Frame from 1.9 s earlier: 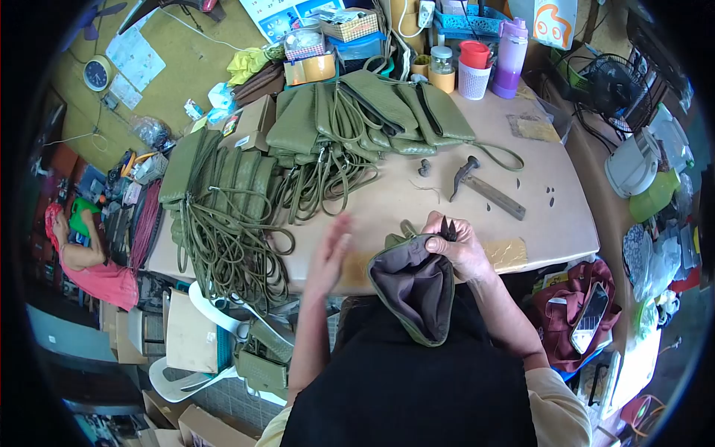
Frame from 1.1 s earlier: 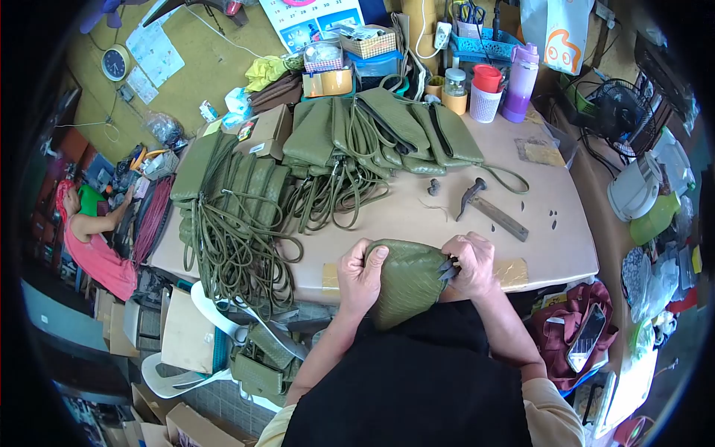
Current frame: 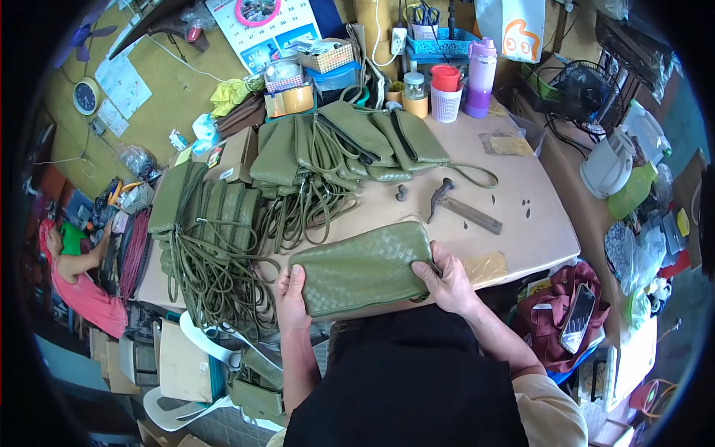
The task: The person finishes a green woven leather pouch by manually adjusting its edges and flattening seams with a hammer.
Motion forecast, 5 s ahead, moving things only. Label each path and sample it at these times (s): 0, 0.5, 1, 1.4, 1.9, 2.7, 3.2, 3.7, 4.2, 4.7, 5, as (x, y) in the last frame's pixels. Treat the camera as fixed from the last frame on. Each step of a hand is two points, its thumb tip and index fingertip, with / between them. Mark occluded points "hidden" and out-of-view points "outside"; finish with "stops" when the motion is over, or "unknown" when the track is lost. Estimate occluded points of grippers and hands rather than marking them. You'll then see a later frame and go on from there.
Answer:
green woven leather pouch: (361, 269) (381, 299) (393, 310) (385, 282) (381, 277) (371, 277) (371, 281) (334, 263) (314, 272) (377, 261) (377, 273)
left hand: (298, 265)/(309, 258) (323, 271)/(324, 272) (365, 277)/(361, 281) (367, 268)/(354, 266) (360, 292)/(369, 256) (316, 283)/(357, 254) (332, 282)/(368, 252) (267, 269)/(279, 242) (319, 291)/(328, 277) (384, 293)/(376, 266) (342, 283)/(336, 266)
right hand: (413, 265)/(418, 260) (414, 273)/(416, 269) (374, 272)/(382, 273) (387, 241)/(395, 255) (404, 255)/(412, 255) (390, 220)/(399, 204) (359, 236)/(368, 233) (396, 240)/(392, 254) (422, 242)/(428, 216) (411, 268)/(410, 245) (418, 245)/(418, 242)

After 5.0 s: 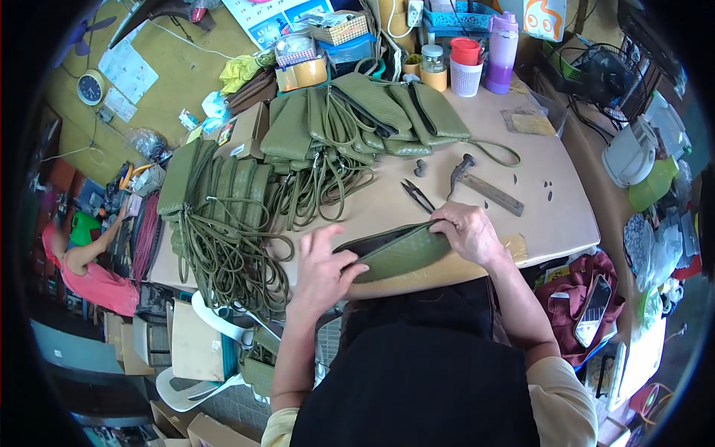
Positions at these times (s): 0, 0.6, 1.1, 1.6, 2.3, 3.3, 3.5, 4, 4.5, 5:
green woven leather pouch: (393, 253) (412, 241) (425, 231) (423, 253) (410, 252) (400, 254) (404, 253) (404, 254) (407, 254) (398, 259)
left hand: (356, 263)/(351, 245) (346, 275)/(320, 231) (387, 277)/(377, 270) (376, 264)/(367, 268) (379, 265)/(376, 251) (364, 254)/(367, 249) (365, 256)/(366, 248) (365, 254)/(363, 243) (366, 256)/(365, 245) (374, 256)/(372, 254)
right hand: (438, 224)/(438, 221) (368, 281)/(357, 268) (385, 266)/(394, 266) (495, 209)/(498, 221) (395, 264)/(395, 252) (435, 242)/(456, 225) (443, 242)/(454, 232) (446, 241)/(448, 233) (447, 243)/(447, 235) (373, 259)/(388, 252)

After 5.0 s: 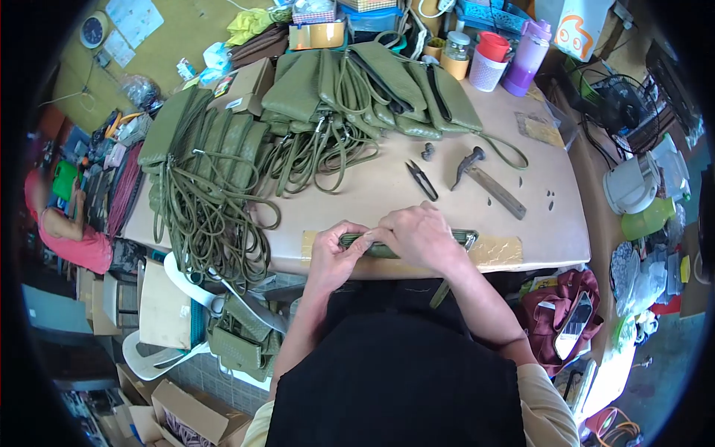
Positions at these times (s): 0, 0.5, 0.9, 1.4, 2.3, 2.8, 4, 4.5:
green woven leather pouch: (397, 244) (403, 243) (406, 246) (411, 236) (424, 234) (396, 244) (406, 245) (398, 232)
left hand: (372, 237)/(369, 235) (368, 232)/(370, 233) (368, 234)/(370, 236) (385, 237)/(374, 223) (399, 241)/(391, 236) (324, 229)/(307, 213) (391, 244)/(385, 239) (379, 235)/(374, 231)
right hand: (371, 240)/(386, 234) (438, 226)/(445, 227) (452, 237)/(448, 233) (453, 236)/(450, 230) (453, 224)/(470, 216) (456, 240)/(444, 231) (425, 243)/(431, 210) (415, 226)/(422, 227)

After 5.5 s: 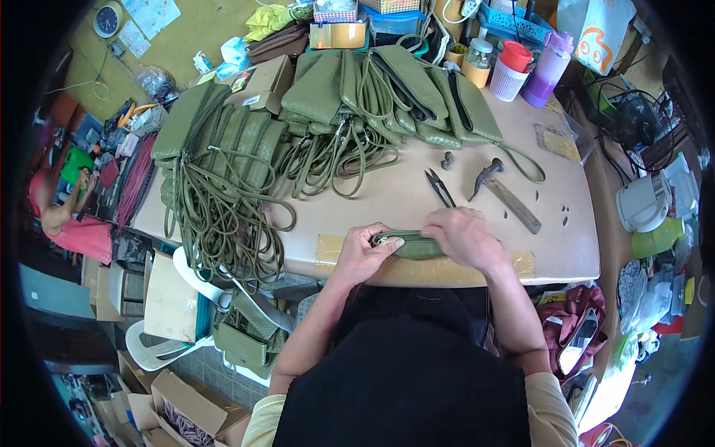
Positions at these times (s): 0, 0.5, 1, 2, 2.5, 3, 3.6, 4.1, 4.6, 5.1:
green woven leather pouch: (416, 245) (438, 242) (428, 237) (428, 238) (428, 239) (429, 241) (425, 240) (421, 245) (425, 240) (425, 237)
wooden-handled hammer: (504, 196) (504, 196) (504, 196) (510, 196) (507, 226) (505, 238) (475, 212) (385, 197) (447, 186) (509, 227)
left hand: (403, 241)/(398, 241) (400, 236)/(395, 240) (390, 272)/(391, 252) (466, 278)/(469, 239) (469, 272)/(463, 231) (466, 273)/(460, 233) (424, 290)/(423, 246) (422, 290)/(424, 246) (424, 287)/(427, 244) (379, 236)/(372, 228)
right hand: (422, 234)/(432, 234) (489, 242)/(491, 240) (473, 264)/(479, 246) (510, 212)/(517, 201) (510, 241)/(517, 207) (503, 260)/(510, 227) (476, 230)/(475, 192) (401, 213)/(376, 182) (461, 215)/(444, 183) (512, 243)/(519, 207)

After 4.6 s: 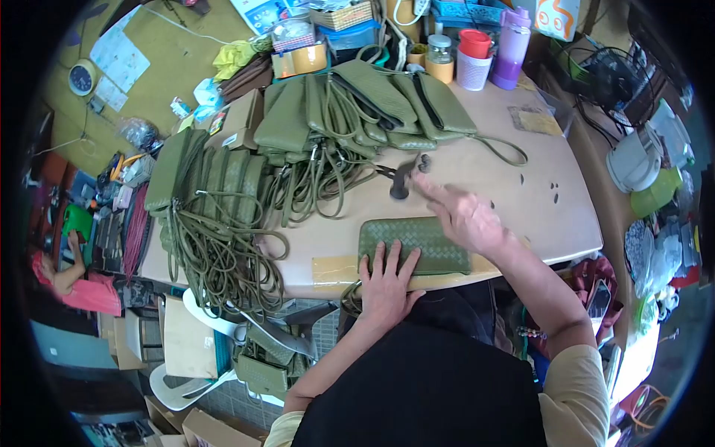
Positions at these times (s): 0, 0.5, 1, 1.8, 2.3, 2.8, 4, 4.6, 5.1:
green woven leather pouch: (413, 246) (413, 243) (387, 243) (388, 245) (424, 251) (425, 250) (429, 240) (434, 243) (436, 251)
wooden-handled hammer: (422, 190) (495, 218) (480, 235) (464, 253) (449, 198) (428, 173) (483, 204) (503, 262) (515, 252)
left hand: (422, 292)/(417, 249) (367, 250)/(359, 243) (422, 287)/(422, 269) (359, 293)/(343, 270) (437, 277)/(431, 238) (441, 273)/(435, 232) (429, 237)/(420, 208) (427, 228)/(417, 192) (427, 239)/(410, 206)
right hand: (443, 215)/(421, 187) (500, 232)/(500, 196) (493, 258)/(490, 220) (482, 282)/(463, 247) (461, 219)/(453, 184) (443, 199)/(427, 166) (489, 232)/(486, 193) (511, 286)/(506, 254) (519, 282)/(521, 247)

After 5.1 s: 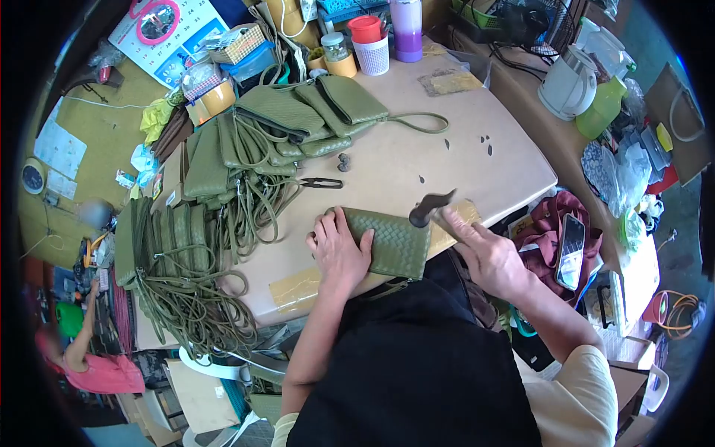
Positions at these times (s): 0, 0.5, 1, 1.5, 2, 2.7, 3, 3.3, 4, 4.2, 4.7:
green woven leather pouch: (375, 242) (373, 242) (370, 244) (370, 245) (371, 244) (377, 244) (375, 248) (347, 261) (235, 289) (95, 388) (130, 235)
wooden-handled hammer: (444, 221) (429, 200) (379, 189) (339, 192) (403, 212) (441, 201) (407, 162) stops
left hand: (365, 233)/(337, 208) (387, 265)/(374, 231) (387, 265)/(373, 232) (387, 263)/(373, 231) (387, 263)/(374, 232) (362, 237)/(345, 217) (335, 211)/(324, 212) (299, 230)/(300, 238) (286, 304)/(279, 289) (134, 380)/(113, 371) (146, 237)/(125, 248)
right hand: (463, 248)/(450, 214) (452, 228)/(431, 197) (405, 207)/(376, 180) (357, 200)/(329, 183) (420, 216)/(399, 185) (462, 222)/(442, 197) (392, 185)/(380, 159) (369, 235)/(379, 234) (335, 243)/(332, 239) (363, 245)/(358, 241) (366, 228)/(363, 225)

